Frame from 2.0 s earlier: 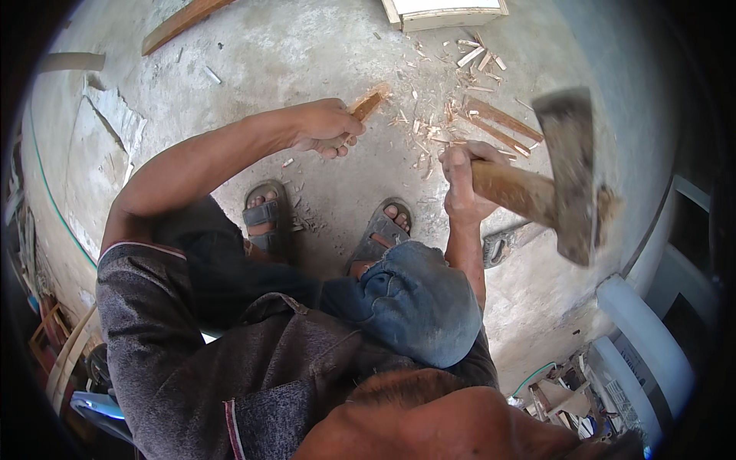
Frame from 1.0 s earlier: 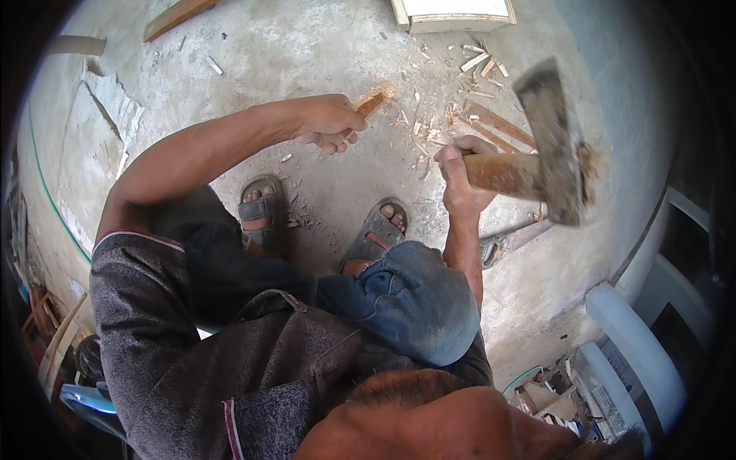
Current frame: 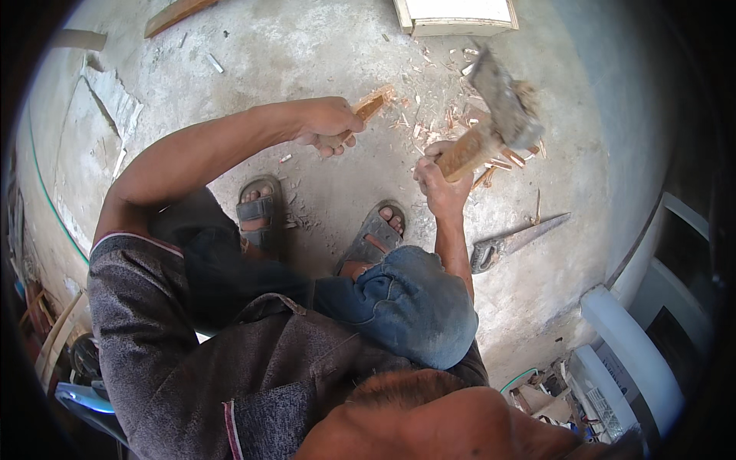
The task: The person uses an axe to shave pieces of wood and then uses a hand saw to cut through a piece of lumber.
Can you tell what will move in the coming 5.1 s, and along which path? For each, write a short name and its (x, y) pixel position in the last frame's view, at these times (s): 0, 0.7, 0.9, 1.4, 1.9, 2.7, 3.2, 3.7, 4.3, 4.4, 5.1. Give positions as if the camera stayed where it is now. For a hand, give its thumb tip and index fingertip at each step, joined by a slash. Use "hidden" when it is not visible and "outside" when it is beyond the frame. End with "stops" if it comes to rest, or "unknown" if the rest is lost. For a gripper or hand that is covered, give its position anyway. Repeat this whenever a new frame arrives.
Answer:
wooden-handled axe: (480, 136) (519, 257) (417, 123) (409, 132) (581, 259) (420, 115) (407, 121) (408, 127) (413, 127) (410, 121) (527, 127)
short piece of wood: (361, 113) (367, 115) (369, 116) (366, 115) (361, 116) (366, 111) (360, 115) (365, 112) (358, 114) (348, 112) (357, 91)
left hand: (363, 129)/(353, 133) (374, 131)/(362, 140) (369, 137)/(358, 146) (367, 133)/(355, 139) (361, 147)/(351, 145) (367, 135)/(355, 138) (362, 134)/(349, 138) (370, 129)/(357, 134) (360, 128)/(348, 132) (355, 127)/(346, 127) (346, 106)/(347, 90)
right hand: (423, 162)/(429, 154) (441, 164)/(448, 162) (399, 165)/(400, 162) (393, 167)/(395, 158) (491, 173)/(511, 150) (407, 158)/(409, 154) (397, 164)/(400, 158) (403, 164)/(406, 159) (388, 165)/(389, 156) (395, 156)/(397, 148) (467, 148)/(482, 142)

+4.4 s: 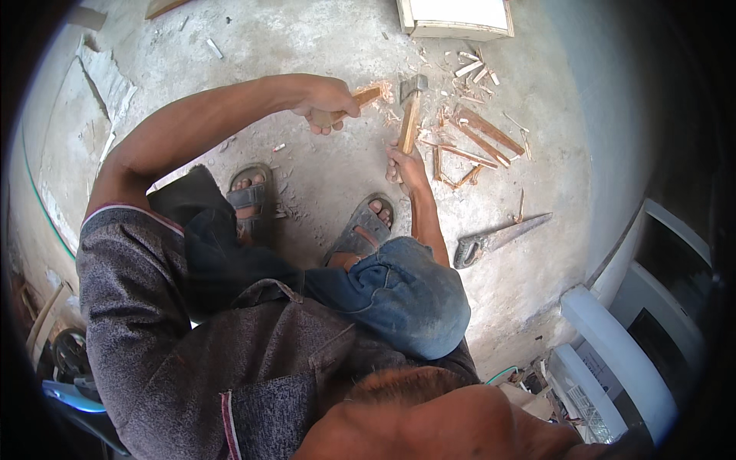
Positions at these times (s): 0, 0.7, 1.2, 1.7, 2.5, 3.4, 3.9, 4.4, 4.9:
wooden-handled axe: (409, 117) (523, 129) (420, 103) (408, 111) (579, 243) (429, 107) (416, 113) (401, 117) (415, 132)
short piece of wood: (354, 102) (366, 83) (360, 96) (370, 96) (371, 93) (365, 93) (375, 93) (373, 94) (354, 97)
left hand: (361, 117)/(350, 117) (355, 96)/(354, 82) (354, 107)/(345, 105) (360, 111)/(348, 108) (360, 107)/(347, 106) (360, 97)/(348, 97) (359, 106)/(346, 104) (357, 105)/(345, 105) (322, 114)/(328, 101)
right hand: (392, 150)/(394, 142) (467, 145)/(481, 140) (405, 141)/(417, 136) (398, 141)/(408, 136) (486, 150)/(510, 147) (414, 143)/(417, 138) (400, 146)/(402, 144) (397, 148)/(397, 145) (390, 159)/(394, 152)

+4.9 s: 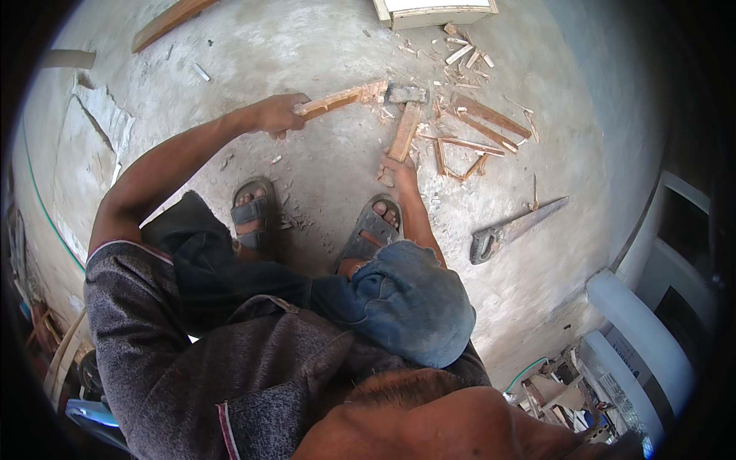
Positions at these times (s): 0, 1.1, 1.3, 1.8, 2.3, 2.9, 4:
wooden-handled axe: (406, 127) (406, 116) (580, 224) (553, 176) (400, 107) (396, 117) (397, 108)
short piece of wood: (333, 102) (361, 92) stops
left hand: (303, 125)/(309, 110) (337, 103)/(333, 90) (333, 102)/(328, 94) (329, 103)/(323, 98) (340, 96)/(335, 83) stops
right hand: (384, 158)/(387, 151) (396, 157)/(399, 152) (458, 155)/(471, 149) (439, 148)/(449, 140) (390, 152)/(391, 151) stops

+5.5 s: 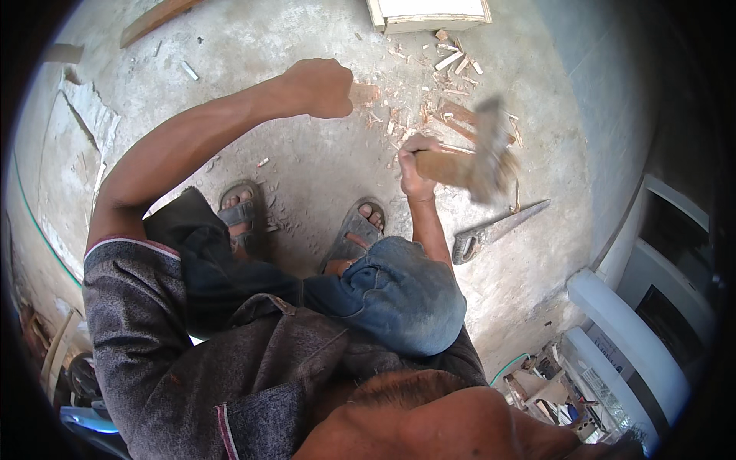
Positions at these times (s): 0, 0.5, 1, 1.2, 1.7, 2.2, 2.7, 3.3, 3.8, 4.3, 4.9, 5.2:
wooden-handled axe: (463, 169) (523, 235) (552, 248) (379, 122) (379, 122) (403, 115) (392, 134) (397, 131) (408, 115) (386, 108) (385, 106) (549, 208)
short piece of wood: (358, 94) (347, 94) (345, 94) (350, 96) (352, 95) (353, 97) (339, 112) (328, 126) (331, 104) (339, 91) (337, 97) (341, 91)
left hand: (333, 103)/(324, 93) (327, 102)/(317, 94) (325, 104)/(316, 95) (328, 106)/(320, 96) (329, 103)/(320, 94) (328, 103)/(319, 93) (292, 144)/(298, 127) (319, 141)/(331, 121) (305, 131)/(303, 116) (326, 109)/(312, 105) stops
right hand: (399, 158)/(405, 154) (421, 153)/(434, 153) (442, 147)/(459, 148) (370, 163)/(372, 159) (374, 157)/(378, 155) (379, 156)/(384, 150) (373, 163)/(376, 156) (377, 160)/(383, 153) (393, 143)/(403, 133) (387, 139)/(400, 129) (383, 139)/(395, 130) (438, 134)/(454, 123)

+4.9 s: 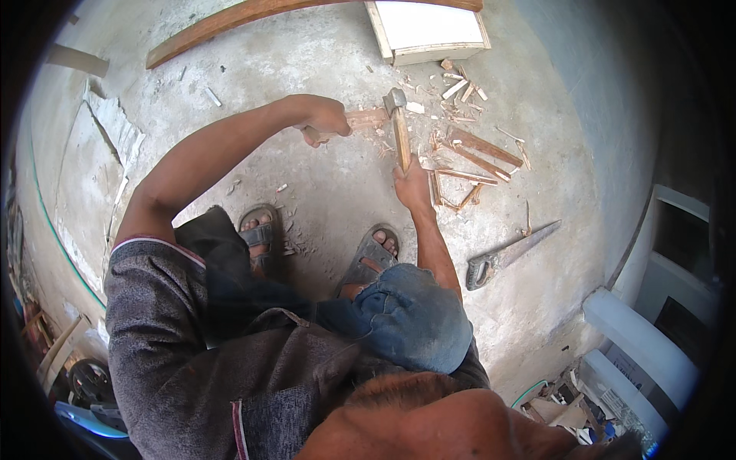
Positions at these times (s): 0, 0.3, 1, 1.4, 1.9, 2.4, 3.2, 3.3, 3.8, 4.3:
wooden-handled axe: (400, 130) (556, 216) (397, 131) (527, 226) (531, 198) (470, 127) (398, 144) (399, 135) (406, 142) (418, 154)
short piece of wood: (354, 121) (358, 114) (362, 113) (360, 113) (365, 114) (363, 115) (367, 121) (362, 116) (373, 117) (345, 132)
left hand: (346, 126)/(332, 125) (345, 129)/(334, 129) (350, 124)/(337, 127) (349, 126)/(336, 130) (348, 123)/(338, 128) (349, 123)/(336, 128) (355, 128)/(342, 131) (351, 127)/(338, 131) (354, 128)/(342, 133) (318, 158)/(316, 139)
right hand: (398, 162)/(410, 153) (448, 152)/(462, 141) (401, 163)/(407, 156) (441, 152)/(452, 146) (435, 149)/(442, 142) (417, 152)/(421, 148) (388, 176)/(392, 171) (384, 174)/(388, 170) (396, 173)/(398, 167) (401, 173)/(399, 166)

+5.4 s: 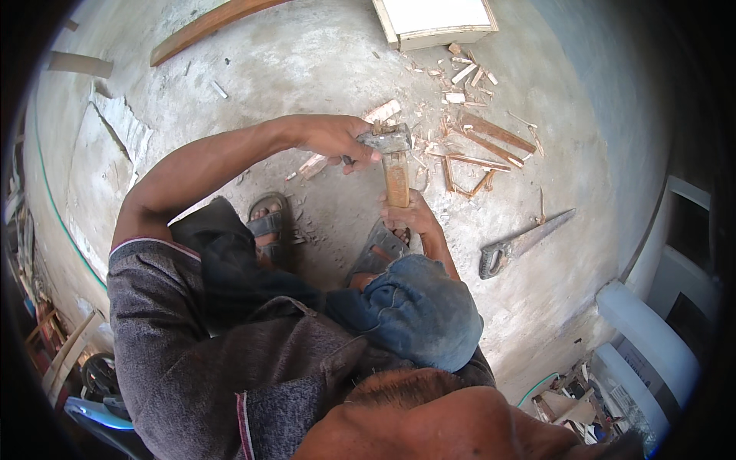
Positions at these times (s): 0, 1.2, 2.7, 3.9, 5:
wooden-handled axe: (396, 171) (316, 103) (255, 131) (338, 24) (379, 139)
long brown piece of lumber: (232, 11) (232, 11) outside (442, 128) (464, 179)
left hand: (380, 161)/(360, 163) (322, 124)/(315, 118) (238, 143)/(241, 133) (304, 77)/(290, 52) (351, 156)/(352, 132)
right hand: (380, 212)/(379, 196) (379, 134)/(366, 113) outside (425, 140)/(439, 110) (429, 153)/(431, 139)

